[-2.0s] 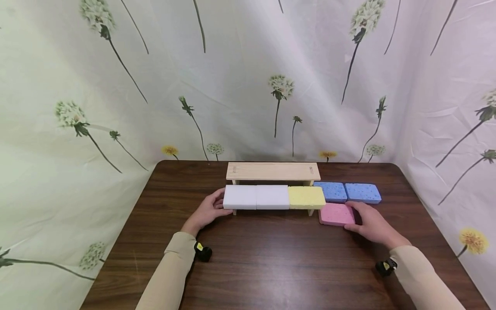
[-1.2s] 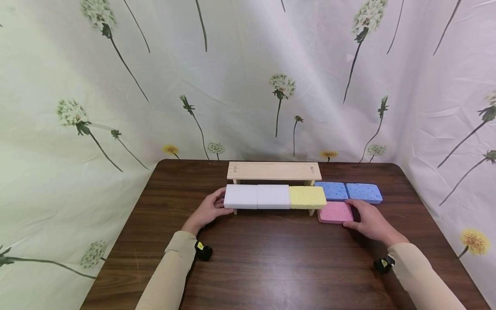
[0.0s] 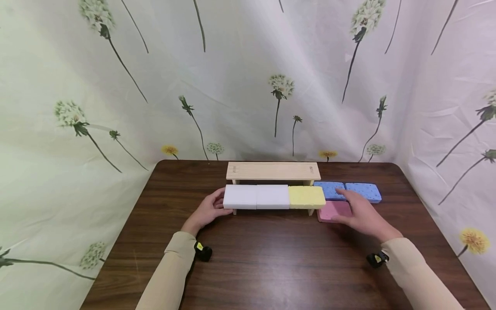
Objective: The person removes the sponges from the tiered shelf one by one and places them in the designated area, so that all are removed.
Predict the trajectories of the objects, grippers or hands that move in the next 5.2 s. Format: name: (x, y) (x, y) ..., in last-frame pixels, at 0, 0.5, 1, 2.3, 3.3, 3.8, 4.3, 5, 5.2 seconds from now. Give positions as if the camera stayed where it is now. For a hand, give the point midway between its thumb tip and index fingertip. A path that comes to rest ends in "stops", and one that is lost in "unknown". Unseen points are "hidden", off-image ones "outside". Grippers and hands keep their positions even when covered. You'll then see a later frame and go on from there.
yellow sponge: (307, 197) (307, 197) (306, 197) (321, 200) (342, 202) (352, 204) (362, 205) (375, 207) (377, 209)
right hand: (323, 203) (310, 197) (307, 197) (321, 199) (342, 203) (353, 204) (364, 206) (378, 208) (378, 210)

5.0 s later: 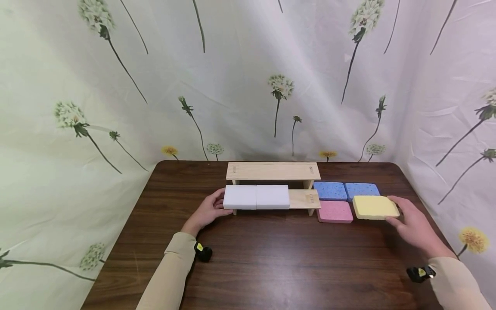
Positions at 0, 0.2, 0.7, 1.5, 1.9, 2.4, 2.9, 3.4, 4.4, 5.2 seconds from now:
right hand: (377, 207) (378, 210) (376, 214) (372, 215) (370, 213) (370, 213) (368, 212) (359, 207) (327, 200) (307, 197)

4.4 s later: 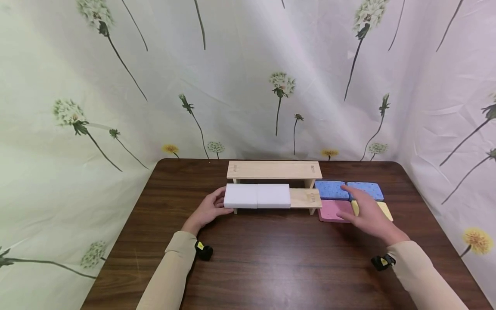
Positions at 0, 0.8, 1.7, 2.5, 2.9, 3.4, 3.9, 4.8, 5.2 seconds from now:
right hand: (329, 199) (308, 197) (286, 197) (276, 194) (275, 194) (274, 194) (274, 194) (275, 196) (277, 199)

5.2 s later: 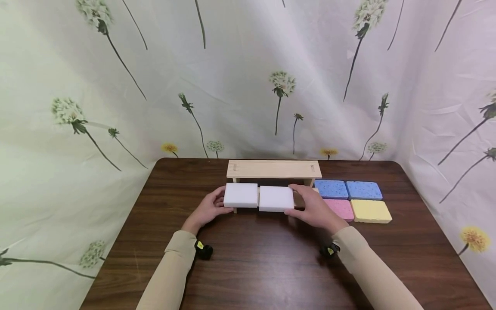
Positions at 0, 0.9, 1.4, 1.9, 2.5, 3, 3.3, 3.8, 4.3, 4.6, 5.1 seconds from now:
white sponge: (277, 198) (282, 207) (289, 210) (296, 214) (302, 220) (308, 227) (310, 234) (316, 237) (324, 235) (330, 234) (336, 233)
right hand: (277, 198) (283, 206) (289, 210) (297, 214) (304, 220) (309, 226) (311, 232) (315, 236) (324, 234) (330, 234) (336, 234)

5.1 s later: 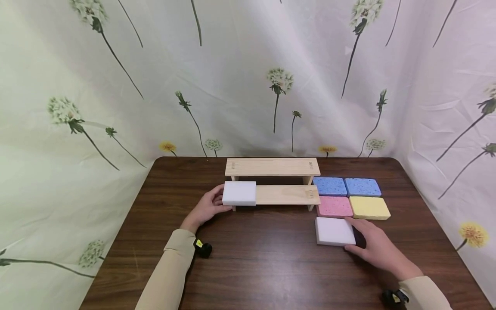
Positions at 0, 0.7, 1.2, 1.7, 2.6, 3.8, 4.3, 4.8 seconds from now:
right hand: (335, 231) (339, 230) (340, 230) (340, 230) (337, 222) (305, 214) (288, 211) (273, 207)

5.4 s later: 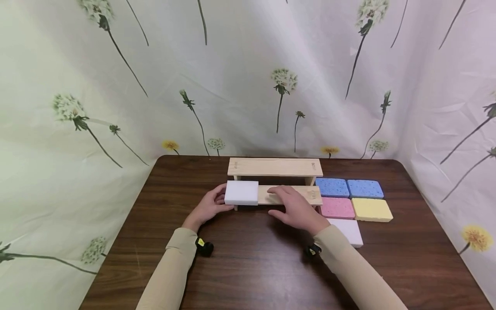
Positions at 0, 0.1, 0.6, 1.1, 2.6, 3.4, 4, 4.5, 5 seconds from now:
white sponge: (242, 193) (242, 193) (242, 193) (242, 192) (255, 195) (268, 197) (277, 197) (287, 198) (298, 200)
right hand: (258, 201) (257, 199) (248, 193) (242, 192) (256, 195) (269, 198) (278, 199) (287, 199) (299, 201)

